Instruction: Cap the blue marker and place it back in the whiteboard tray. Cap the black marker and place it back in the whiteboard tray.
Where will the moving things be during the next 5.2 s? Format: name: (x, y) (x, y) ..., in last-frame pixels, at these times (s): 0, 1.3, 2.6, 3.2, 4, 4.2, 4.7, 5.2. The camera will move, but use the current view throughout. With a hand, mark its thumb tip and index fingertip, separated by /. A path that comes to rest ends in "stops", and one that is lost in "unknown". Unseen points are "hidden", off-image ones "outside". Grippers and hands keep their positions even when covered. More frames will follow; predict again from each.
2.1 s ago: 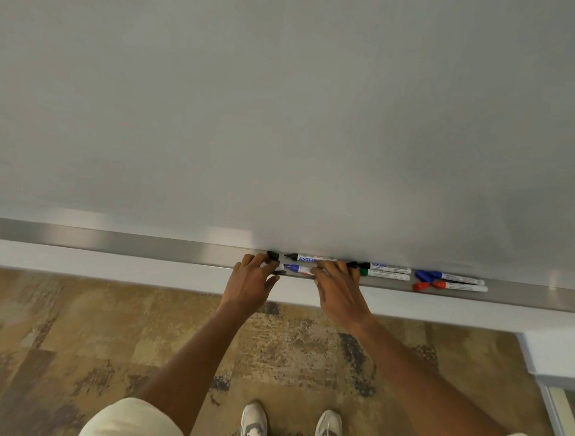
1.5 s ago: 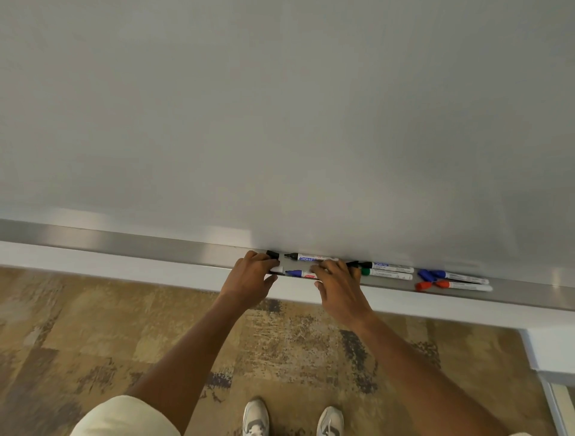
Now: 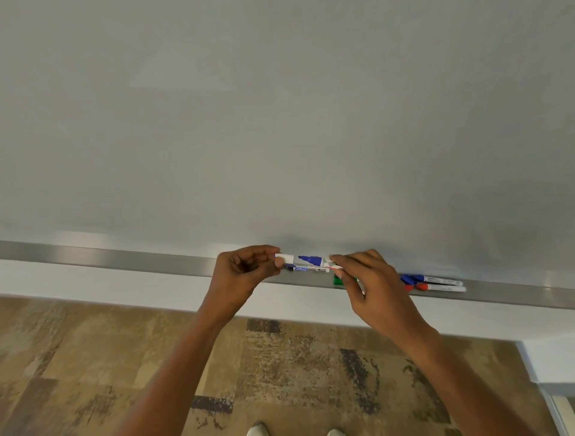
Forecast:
blue marker with red label: (323, 263) (311, 282) (293, 282) (298, 281) stops
white and blue marker cap: (284, 259) (288, 279) (274, 279) stops
black marker: (307, 269) (307, 269) (307, 269) (307, 269) (303, 270) (305, 269) (319, 246) (327, 240)
black marker cap: (271, 266) (271, 266) (271, 266) (271, 266) (274, 268) (273, 267) (271, 237) (281, 232)
left hand: (280, 261)/(279, 249) (280, 279)/(283, 274) (267, 270)/(268, 269) (267, 267)/(270, 264) (267, 266)/(271, 268) (267, 268)/(270, 265) (269, 239)/(267, 231) (273, 234)/(270, 223)
right hand: (340, 272)/(333, 255) (317, 292)/(311, 270) (313, 279)/(309, 286) (314, 277)/(313, 275) (327, 284)/(319, 279) (329, 282)/(319, 278) (346, 263)/(336, 240) (358, 261)/(347, 234)

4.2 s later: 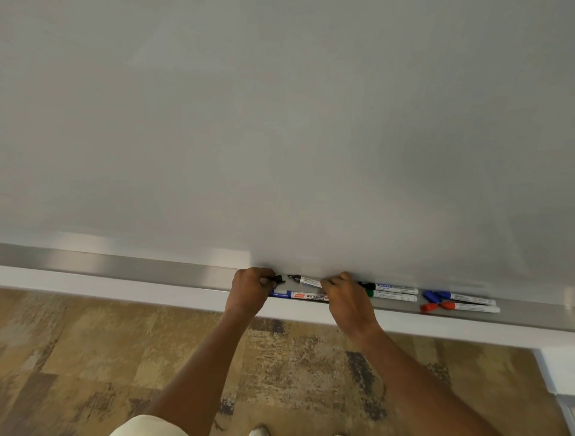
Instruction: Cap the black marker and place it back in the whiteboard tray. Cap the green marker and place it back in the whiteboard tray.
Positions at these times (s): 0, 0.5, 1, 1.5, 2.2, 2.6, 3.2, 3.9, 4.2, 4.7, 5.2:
black marker: (314, 282) (332, 264) (347, 270) (343, 290) (334, 296) (327, 283) (303, 288) (303, 288) (305, 289) (328, 285) (328, 285)
black marker cap: (277, 279) (275, 256) (288, 259) (289, 277) (300, 276) (298, 267) (283, 283) (284, 286) (284, 286) (283, 282) (282, 278)
left hand: (270, 281)/(274, 276) (272, 259)/(271, 247) (277, 264)/(274, 245) (279, 283)/(276, 260) (280, 279)/(286, 268) (281, 268)/(285, 260) (274, 274)/(271, 273) (274, 280)/(274, 280) (273, 277)/(275, 281) (299, 271)/(299, 272) (351, 297)/(354, 284)
right hand: (341, 299)/(330, 294) (366, 287)/(354, 260) (385, 295)/(373, 262) (384, 308)/(369, 275) (364, 307)/(351, 274) (353, 289)/(339, 262) (329, 290)/(319, 279) (334, 294)/(318, 286) (334, 294)/(321, 286) (366, 290)/(359, 279) (408, 305)/(399, 293)

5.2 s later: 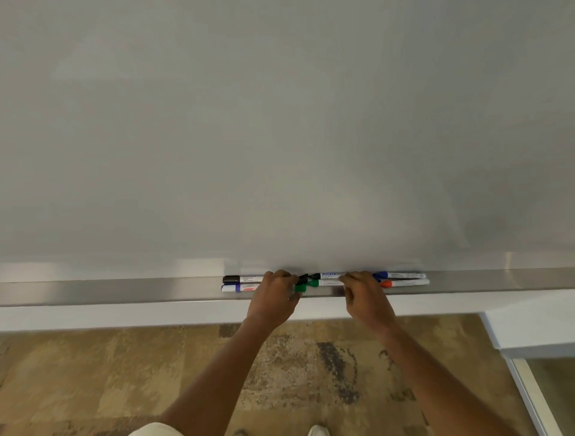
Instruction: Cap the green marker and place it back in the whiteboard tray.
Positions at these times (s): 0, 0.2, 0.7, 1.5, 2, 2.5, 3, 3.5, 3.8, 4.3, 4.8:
green marker: (330, 283) (332, 284) (331, 293) (352, 261) (349, 280) (343, 282) (329, 273) (318, 289) stops
green marker cap: (300, 288) (302, 289) (298, 294) (301, 255) (314, 275) (317, 276) (306, 270) (299, 290) stops
left hand: (297, 289)/(300, 277) (302, 291)/(303, 285) (298, 295)/(299, 287) (295, 259)/(298, 251) (306, 277)/(311, 267) (306, 274)/(308, 270) (296, 268)/(298, 266) (293, 289)/(295, 282) (294, 290)/(296, 287) (299, 279)/(298, 278) (298, 278)/(298, 279)
right hand: (349, 289)/(341, 279) (350, 292)/(339, 282) (344, 299)/(335, 287) (371, 269)/(357, 252) (366, 285)/(353, 264) (357, 287)/(346, 269) (348, 276)/(338, 261) (336, 289)/(329, 278) (337, 291)/(327, 282) (348, 291)/(338, 283) (353, 292)/(344, 286)

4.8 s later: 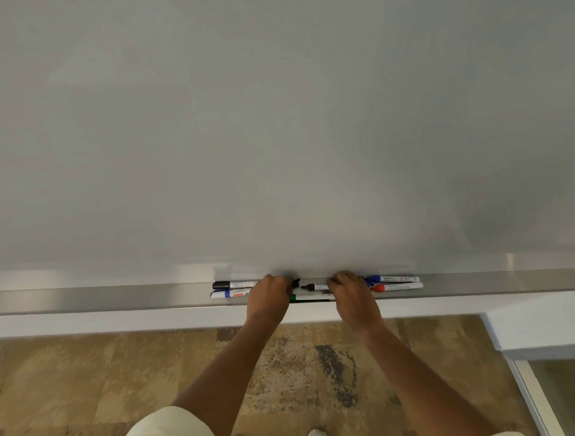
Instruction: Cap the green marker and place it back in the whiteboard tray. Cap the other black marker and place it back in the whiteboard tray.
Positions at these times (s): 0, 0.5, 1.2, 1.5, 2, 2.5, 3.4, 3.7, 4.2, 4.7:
black marker: (321, 287) (331, 276) (333, 262) (324, 276) (323, 295) (328, 281) (313, 290) (310, 290) (308, 291) (301, 291)
black marker cap: (295, 283) (294, 277) (273, 255) (276, 268) (292, 284) (302, 275) (293, 290) (292, 290) (289, 292) (283, 291)
left hand: (288, 283)/(289, 284) (289, 285)/(289, 278) (266, 266)/(264, 245) (270, 279)/(266, 256) (274, 287)/(278, 274) (288, 277)/(291, 273) (285, 287)/(289, 285) (283, 285)/(289, 282) (278, 286)/(285, 292) (265, 285)/(273, 278)
right hand: (344, 297)/(334, 290) (359, 289)/(343, 274) (359, 271)/(346, 250) (353, 283)/(335, 261) (338, 293)/(327, 276) (341, 279)/(331, 271) (334, 286)/(324, 280) (330, 288)/(322, 285) (336, 294)/(319, 280) (333, 292)/(320, 279)

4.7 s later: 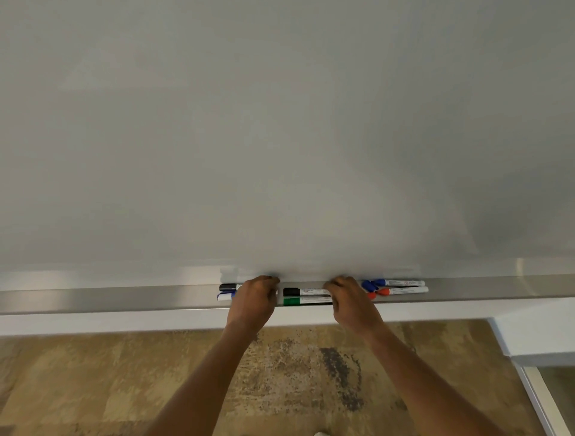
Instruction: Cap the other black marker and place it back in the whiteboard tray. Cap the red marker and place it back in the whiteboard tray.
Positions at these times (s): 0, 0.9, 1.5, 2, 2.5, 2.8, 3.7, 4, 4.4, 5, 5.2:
black marker: (240, 287) (267, 296) (268, 296) (270, 295) (266, 299) stops
red marker: (402, 290) (402, 290) (402, 290) (402, 290) (402, 290) (402, 290) (402, 290) (402, 290) (406, 300) (416, 288) (424, 280)
red marker cap: (372, 295) (372, 295) (372, 295) (372, 295) (372, 295) (372, 295) (372, 295) (372, 295) (369, 300) (369, 280) (370, 269)
left hand: (270, 287)/(278, 280) (258, 293)/(262, 294) (263, 292)/(267, 288) (262, 291)/(266, 285) (263, 293)/(267, 287) (262, 292)/(264, 289) (365, 292)/(365, 284) (373, 297)/(372, 296) (371, 299)/(368, 297) (371, 286)/(371, 281) (372, 275)/(371, 262)
right hand: (337, 295)/(324, 281) (317, 297)/(305, 288) (316, 297)/(306, 288) (315, 298)/(308, 289) (316, 299)/(309, 287) (313, 300)/(308, 288) (416, 298)/(402, 286) (418, 301)/(399, 285) (410, 301)/(399, 289) (423, 293)/(411, 281) (426, 285)/(418, 270)

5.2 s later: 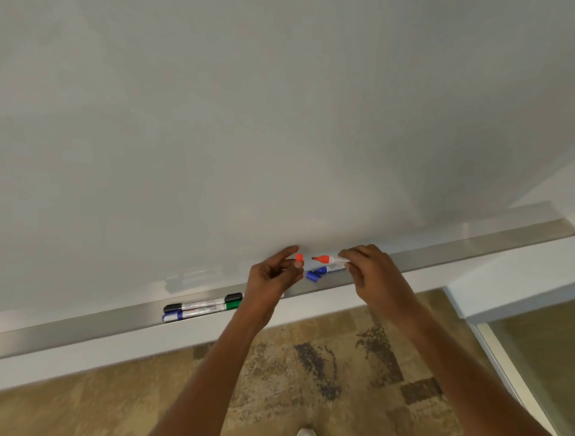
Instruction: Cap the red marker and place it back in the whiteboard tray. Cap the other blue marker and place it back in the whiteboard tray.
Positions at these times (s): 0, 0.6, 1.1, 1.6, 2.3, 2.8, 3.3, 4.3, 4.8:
red marker: (335, 260) (327, 281) (326, 290) (330, 296) (329, 295) (322, 284) (315, 286) (320, 284) (320, 284)
red marker cap: (299, 259) (291, 273) (300, 284) (309, 290) (308, 295) (305, 287) (297, 290) hidden hidden
left hand: (300, 264)/(300, 251) (286, 274)/(289, 267) (296, 285)/(295, 278) (301, 290)/(304, 286) (300, 293)/(297, 294) (299, 284)/(303, 279) (298, 291)/(293, 273) (298, 278)/(312, 269) (306, 273)/(308, 273)
right hand: (350, 264)/(342, 252) (343, 287)/(331, 270) (341, 293)/(327, 276) (334, 297)/(326, 279) (345, 294)/(335, 286) (340, 284)/(331, 274) (328, 297)/(320, 278) (348, 277)/(342, 269) (355, 282)/(343, 275)

